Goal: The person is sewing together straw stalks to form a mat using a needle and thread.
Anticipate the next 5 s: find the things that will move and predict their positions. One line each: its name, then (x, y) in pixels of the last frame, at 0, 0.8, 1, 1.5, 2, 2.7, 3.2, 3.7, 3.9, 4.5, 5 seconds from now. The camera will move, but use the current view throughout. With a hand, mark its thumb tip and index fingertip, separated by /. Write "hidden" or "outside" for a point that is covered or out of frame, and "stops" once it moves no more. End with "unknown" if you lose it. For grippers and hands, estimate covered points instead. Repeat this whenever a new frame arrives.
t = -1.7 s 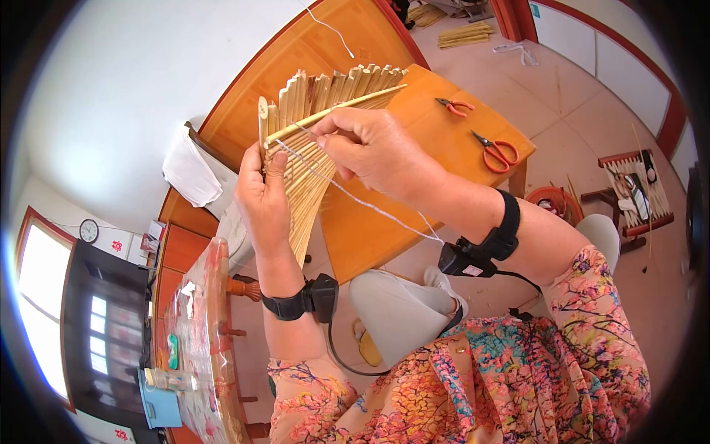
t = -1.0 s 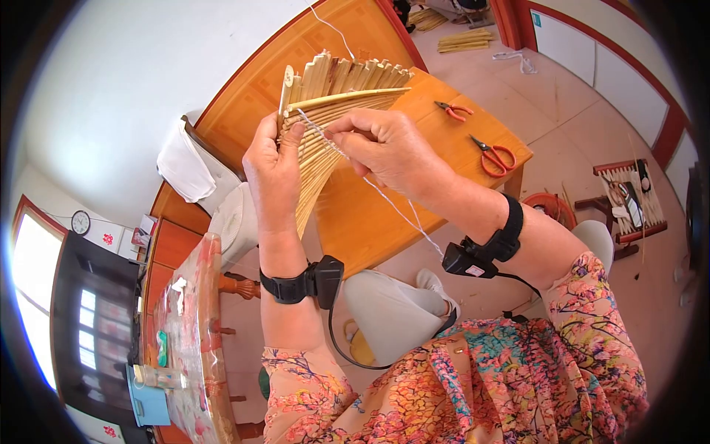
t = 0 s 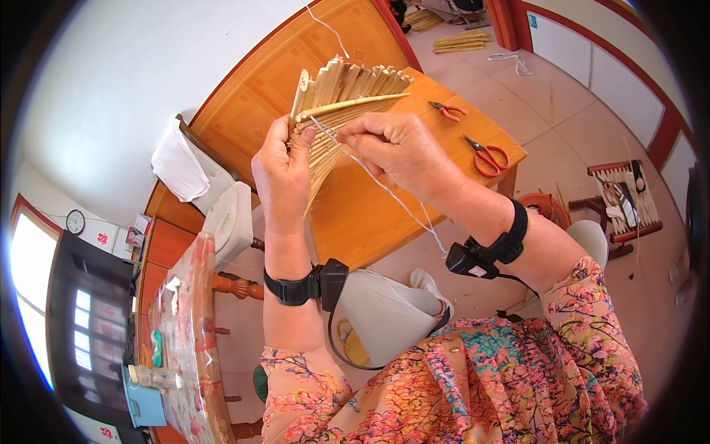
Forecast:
woven straw stalk mat: (328, 124) (355, 151) (355, 155) (366, 208) (367, 219) (373, 217) (373, 218) (375, 219) (375, 220) (374, 217) (376, 211)
needle with white thread: (327, 131) (383, 167) (388, 170) (436, 248) (446, 270) (443, 275) (439, 278) (441, 278) (441, 279) (442, 282) (445, 268)
left hand: (311, 122)/(304, 114) (369, 156)/(357, 141) (375, 158)/(360, 143) (410, 235)/(400, 213) (412, 255)/(408, 233) (416, 248)/(412, 227) (418, 252)/(415, 230) (420, 255)/(416, 233) (421, 255)/(418, 233) (423, 249)/(419, 226) (433, 235)/(429, 212)
right hand: (352, 134)/(344, 140) (397, 185)/(399, 184) (400, 184)/(403, 184) (446, 257)/(440, 255) (452, 273)/(448, 272) (450, 267)/(445, 269) (450, 265)/(446, 270) (451, 264)/(445, 267) (451, 263)/(443, 264) (447, 245)/(439, 248) (454, 221)/(449, 240)

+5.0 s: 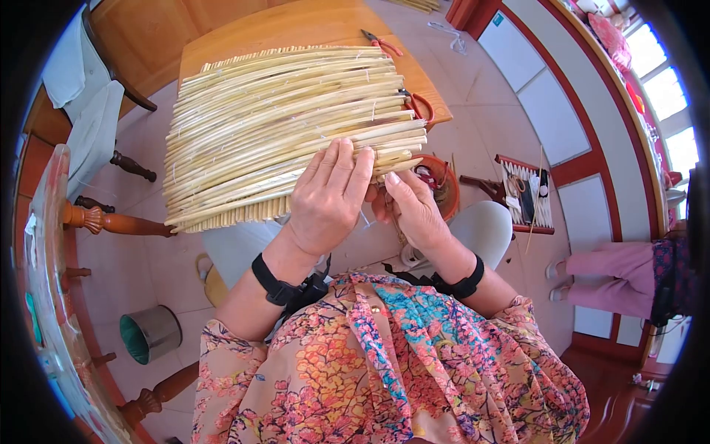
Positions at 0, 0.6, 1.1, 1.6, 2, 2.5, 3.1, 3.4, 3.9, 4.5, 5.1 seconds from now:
woven straw stalk mat: (291, 127) (292, 123) (294, 121) (289, 122) (288, 118) (284, 119) (264, 97) (260, 97) (254, 107) stops
needle with white thread: (366, 219) (379, 227) (381, 215) (399, 144) (377, 137) (375, 150) (335, 156) (336, 164) (334, 160) (388, 130) (412, 135)
left hand: (360, 175)/(365, 145) (369, 169)/(379, 142) (377, 164)/(385, 138) (380, 166)/(387, 139) (369, 169)/(374, 145) (369, 172)/(371, 153) (331, 159)/(337, 140) (329, 169)/(335, 147) (326, 173)/(332, 152) (320, 170)/(334, 152) (316, 165)/(328, 149)
right hand: (393, 165)/(374, 185) (403, 149)/(381, 173) (404, 143)/(387, 162) (403, 146)/(393, 157) (434, 142)/(449, 118) (381, 159)/(387, 152) (342, 142)/(349, 141) (341, 159)/(345, 153) (340, 153)/(341, 151) (409, 47)/(394, 60) (474, 2)/outside

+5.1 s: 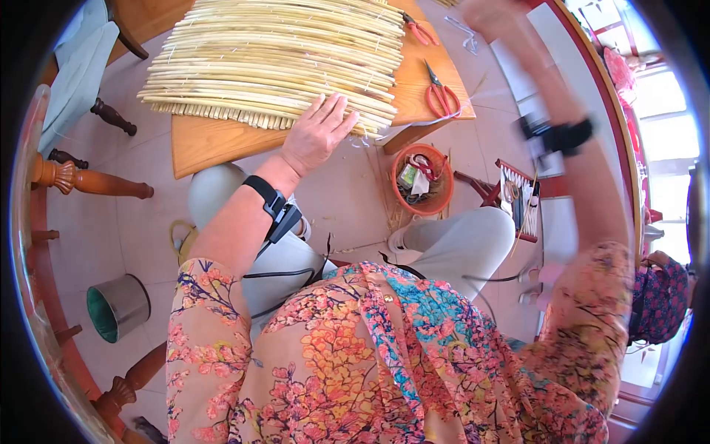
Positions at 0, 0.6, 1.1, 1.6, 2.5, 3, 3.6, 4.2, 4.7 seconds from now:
woven straw stalk mat: (277, 53) (275, 61) (269, 67) (271, 65) (273, 64) stops
needle with white thread: (449, 113) (360, 139) (439, 105) (414, 29) (372, 80) (374, 79) (372, 79) (370, 72) (372, 73)
left hand: (335, 126)/(354, 110) (342, 130)/(357, 109) (341, 126)/(356, 109) (339, 124)/(353, 108) (342, 131)/(358, 108) (349, 132)/(359, 109) (350, 131)/(358, 110) unknown
right hand: (543, 5)/outside (362, 125)/(367, 120) (489, 75)/(482, 80) unknown

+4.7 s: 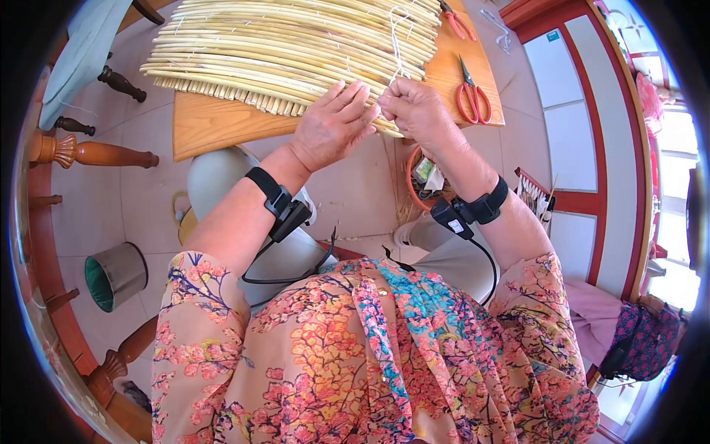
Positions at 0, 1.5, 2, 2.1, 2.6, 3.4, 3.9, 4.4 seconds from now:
needle with white thread: (398, 69) (394, 82) (400, 87) (394, 83) (394, 84) (392, 79) (391, 74) (391, 71)
left hand: (368, 125)/(374, 107) (358, 118)/(373, 100) (359, 119)/(371, 77) (360, 119)/(370, 75) (360, 119)/(373, 77) (359, 119)/(375, 81) stops
right hand: (379, 97)/(386, 106) (416, 94)/(417, 94) (425, 90)/(425, 85) (408, 102)/(414, 98) (405, 115)/(409, 119) (398, 113)/(401, 114) (391, 115)/(400, 117) (386, 107)/(393, 109)

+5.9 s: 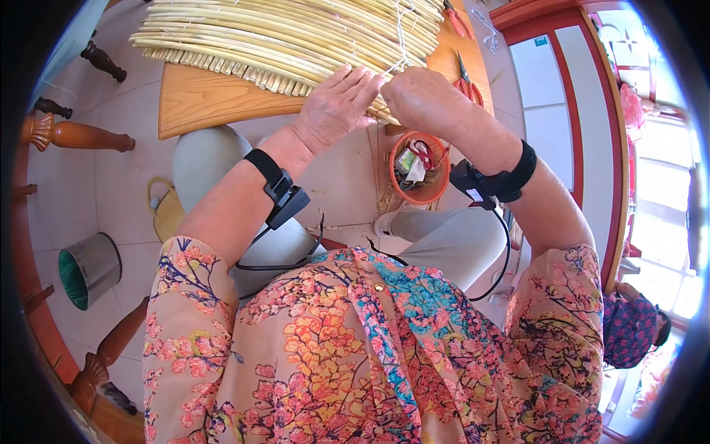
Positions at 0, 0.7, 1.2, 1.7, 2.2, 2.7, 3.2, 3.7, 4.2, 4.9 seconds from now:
woven straw stalk mat: (297, 36) (292, 38) (289, 40) (287, 41) (285, 40) (303, 19) (355, 9) (379, 11) (395, 19) (363, 2)
needle with white thread: (403, 58) (404, 62) (405, 62) (400, 63) (401, 64) (408, 66) (410, 72) (434, 73) (425, 75) (454, 173)
left hand: (363, 114)/(382, 76) (363, 117)/(383, 72) (367, 111)/(382, 68) (362, 110)/(378, 67) (361, 106)/(378, 64) (370, 117)/(387, 65) (393, 121)/(398, 69) (412, 132)/(419, 78) (417, 136)/(425, 87) (394, 124)/(406, 79)
right hand: (402, 102)/(397, 99) (396, 113)/(395, 107) (389, 118)/(387, 110) (383, 117)/(376, 105) (378, 121)/(374, 111) (429, 125)/(432, 111) (392, 125)/(364, 122) (402, 129)/(384, 110) (398, 113)/(384, 100) (545, 224)/(549, 226)

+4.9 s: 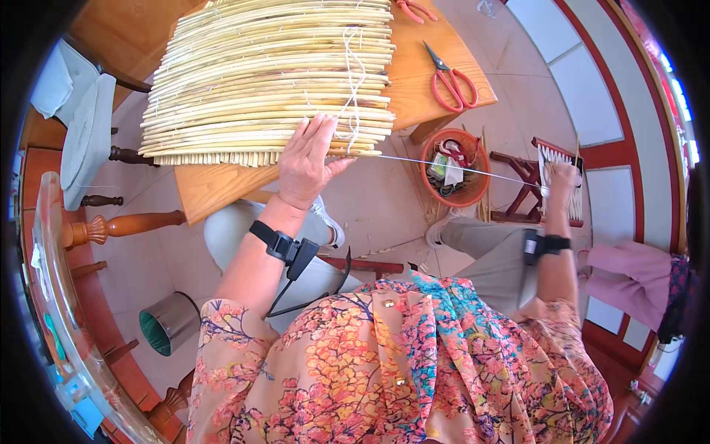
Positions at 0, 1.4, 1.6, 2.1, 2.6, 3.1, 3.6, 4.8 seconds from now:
needle with white thread: (455, 168) (377, 173) (379, 183) (357, 163) (355, 164) (358, 166) (355, 161) (349, 144)
left hand: (350, 156)/(334, 118) (347, 154)/(331, 118) (349, 154)/(330, 117) (344, 154)/(329, 117) (349, 154)/(333, 129) (351, 154)/(336, 133) (349, 153)/(334, 133) (332, 141)/(332, 122)
right hand: (560, 169)/(565, 169) (397, 182)/(400, 184) (410, 198)/(413, 194) (360, 166)/(358, 172) (365, 141)/(358, 138) (364, 143)/(359, 138) (365, 141)/(357, 137) (361, 143)/(360, 146)

